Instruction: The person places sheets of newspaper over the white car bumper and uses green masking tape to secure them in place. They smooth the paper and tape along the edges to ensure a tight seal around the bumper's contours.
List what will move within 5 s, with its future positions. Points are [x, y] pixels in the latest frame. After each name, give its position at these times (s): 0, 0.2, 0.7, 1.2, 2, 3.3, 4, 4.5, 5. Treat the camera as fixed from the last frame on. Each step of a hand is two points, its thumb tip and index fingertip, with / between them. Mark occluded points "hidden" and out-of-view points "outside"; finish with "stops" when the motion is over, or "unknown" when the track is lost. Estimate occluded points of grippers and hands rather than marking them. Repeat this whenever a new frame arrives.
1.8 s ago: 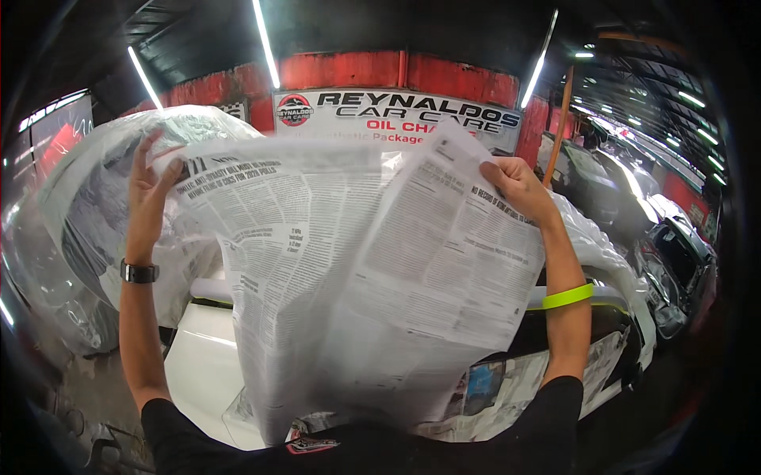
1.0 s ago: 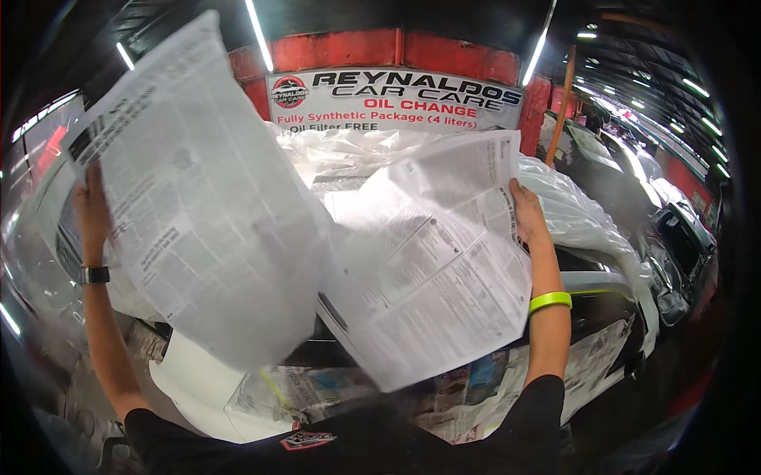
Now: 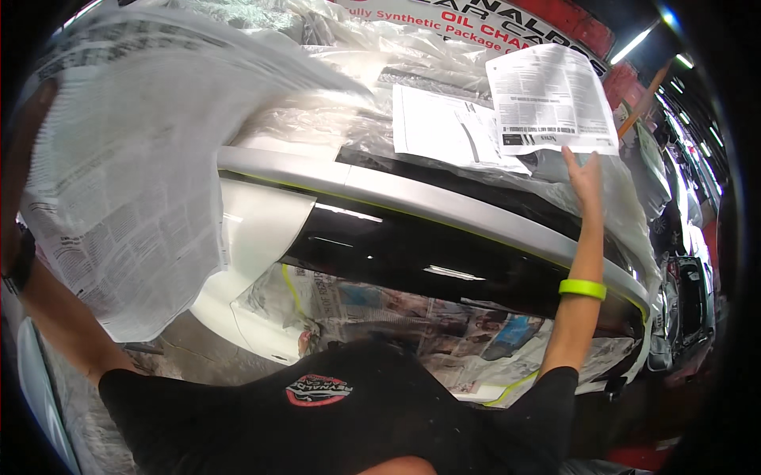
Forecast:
newspaper sheet with bold headline: [177, 164] [241, 224] [326, 345] [346, 278] [346, 224] [341, 231] stops
folded newspaper sheet: [549, 101] [468, 97] stops
green masking tape roll: [583, 289] [533, 344] [477, 427] [510, 403] hidden [471, 394] stops
right hand: [564, 145]/[578, 143] [501, 203]/[522, 142] [458, 401]/[462, 372] [524, 262]/[513, 262] [478, 437]/[458, 419] [438, 263]/[440, 269] [457, 260]/[436, 260] [451, 262]/[435, 270] [438, 269]/[428, 286]

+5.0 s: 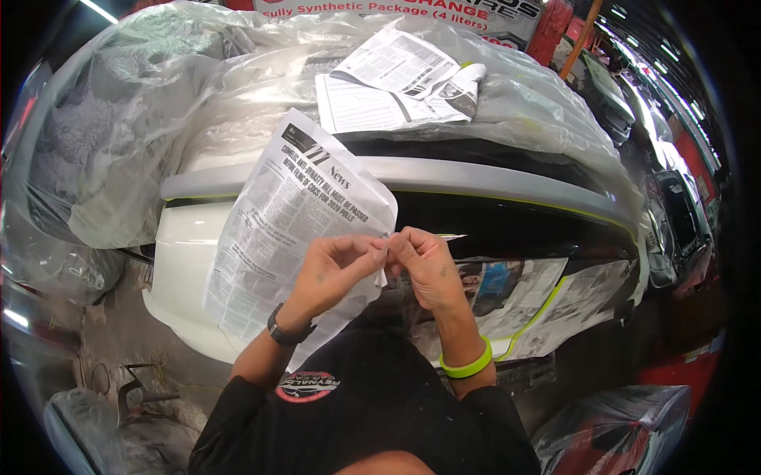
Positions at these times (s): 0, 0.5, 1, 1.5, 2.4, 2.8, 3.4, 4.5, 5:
newspaper sheet with bold headline: [291, 226] [290, 230] [290, 230] [289, 229] [316, 264] [322, 255] [317, 267] [347, 278] [359, 292]
green masking tape roll: [466, 360] [466, 363] [467, 362] [467, 362] [495, 354] [514, 348] [480, 364] [485, 366] [504, 371]
left hand: [379, 255]/[386, 253] [368, 256]/[381, 258] [373, 260]/[382, 256] [376, 270]/[383, 266] [370, 212]/[352, 207] [356, 202]/[339, 198] [360, 212]/[345, 203] [341, 237]/[343, 226] [275, 281]/[271, 278]
right hand: [392, 237]/[389, 257] [385, 255]/[388, 267] [386, 259]/[386, 270] [390, 257]/[381, 270] [463, 401]/[444, 386] [465, 465]/[439, 458] [420, 237]/[415, 237] [459, 245]/[475, 210] [510, 237]/[506, 240]

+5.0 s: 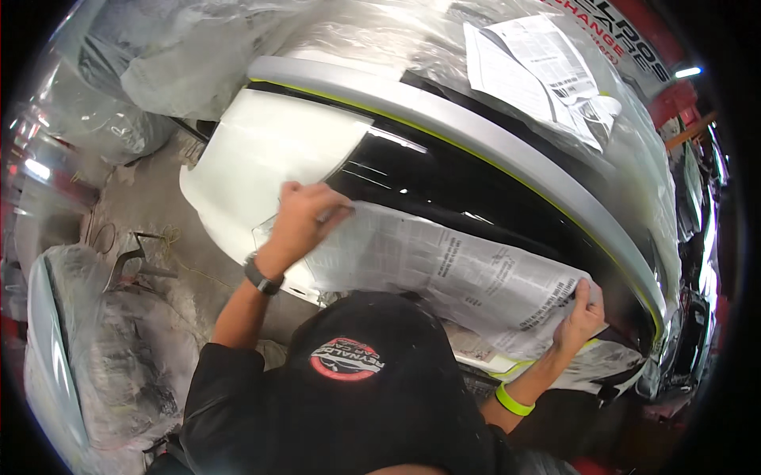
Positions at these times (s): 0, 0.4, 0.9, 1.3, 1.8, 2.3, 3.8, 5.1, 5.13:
newspaper sheet with bold headline: [434, 264] [427, 251] [423, 262] [426, 265] [415, 260] [404, 267] [417, 255] stops
green masking tape roll: [514, 400] [514, 401] [513, 380] [511, 356] [503, 309] [498, 296] [471, 213] [453, 231] [453, 231]
left hand: [349, 212]/[347, 207] [329, 153]/[323, 146] [331, 187]/[321, 184] [332, 189]/[322, 185] [328, 195]/[317, 185] [327, 198]/[317, 188] [330, 183]/[327, 177] [331, 183]/[302, 160] [327, 181]/[298, 160]
right hand: [584, 282]/[578, 283] [580, 284]/[577, 285] [592, 290]/[590, 292] [593, 288]/[595, 288] [413, 234]/[418, 200] [411, 216]/[414, 187] [403, 313]/[373, 302] [331, 162]/[342, 152] [331, 158]/[344, 146]

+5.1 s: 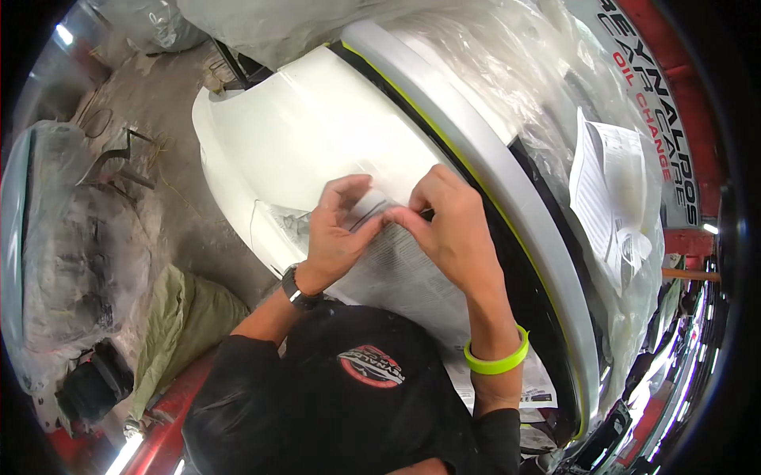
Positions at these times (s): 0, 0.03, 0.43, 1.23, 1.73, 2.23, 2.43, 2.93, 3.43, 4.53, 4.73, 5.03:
newspaper sheet with bold headline: [410, 285] [411, 286] [472, 333] [441, 272] stops
green masking tape roll: [496, 353] [497, 354] [541, 369] [505, 321] [477, 329] [525, 374] [545, 369] [553, 363] [556, 364] [572, 410] [573, 405] [573, 396]
left hand: [381, 216]/[362, 176] [378, 212]/[357, 174] [428, 391]/[487, 307] [470, 350]/[500, 250] [448, 307]/[450, 297] [392, 179]/[385, 181] [391, 167]/[382, 168] [388, 159]/[373, 158] [387, 161]/[360, 143] [465, 369]/[519, 344] [485, 396]/[535, 382] [493, 407]/[539, 395]
right hand: [403, 208]/[421, 203] [406, 205]/[427, 200] [436, 145]/[398, 182] [478, 354]/[472, 320] [448, 360]/[456, 336] [495, 394]/[499, 365] [517, 380]/[520, 347] [526, 365]/[527, 332] [525, 357]/[528, 331] [563, 406]/[562, 414] [566, 398]/[566, 406] [567, 387]/[567, 395]

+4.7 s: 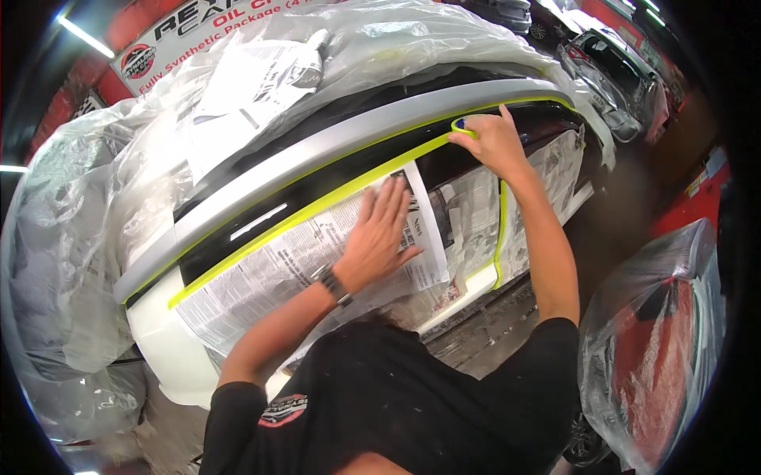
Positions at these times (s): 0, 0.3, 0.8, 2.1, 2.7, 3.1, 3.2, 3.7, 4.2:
newspaper sheet with bold headline: [315, 261] [315, 261] [315, 261] [315, 261] [315, 261] [315, 275] [315, 277] [311, 281] [279, 331]
green masking tape roll: [466, 127] [455, 128] [464, 115] [511, 31] [406, 81] [424, 83] [415, 86] [402, 88] [402, 88]
left hand: [417, 253]/[404, 193] [441, 241]/[431, 183] [444, 241]/[432, 181] [438, 238]/[423, 172] [202, 332]/[175, 328] [181, 305]/[176, 304] [179, 305]/[177, 305] [175, 327]/[170, 328] [127, 412]/[126, 417]
right hand: [451, 139]/[472, 136] [442, 137]/[459, 134] [442, 135]/[455, 131] [488, 39]/[502, 49] [412, 86]/[420, 84] [426, 83]/[432, 77] [420, 82]/[424, 74] [332, 188]/[305, 158] [342, 247]/[324, 225]

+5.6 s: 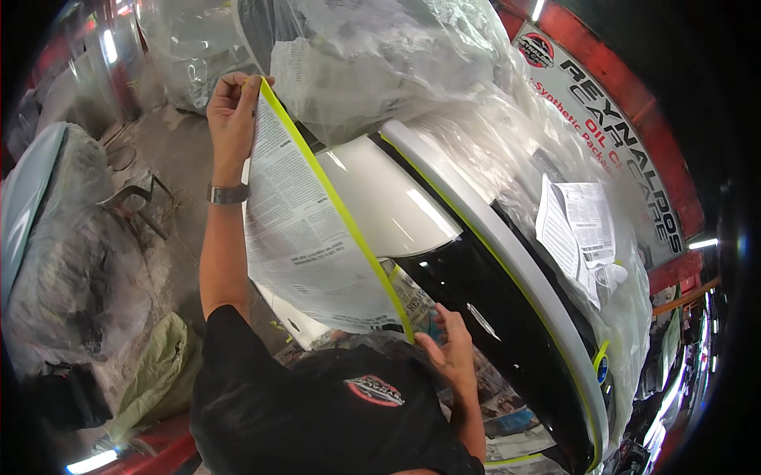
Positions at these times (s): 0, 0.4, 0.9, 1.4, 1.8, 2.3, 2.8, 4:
newspaper sheet with bold headline: [309, 232] [304, 225] [337, 256] [405, 262] stops
left hand: [254, 80]/[253, 81] [228, 64]/[238, 64] [275, 94]/[269, 93] [369, 141]/[364, 133] [379, 140]/[372, 137] [377, 140]/[367, 136] [373, 143]/[361, 131] [382, 141]/[377, 138]
right hand: [418, 339]/[438, 305] [391, 321]/[413, 277] [466, 332]/[467, 332] [531, 322]/[531, 326] [532, 320]/[532, 326] [526, 319]/[527, 326] [522, 315]/[522, 321] [523, 322]/[523, 327]

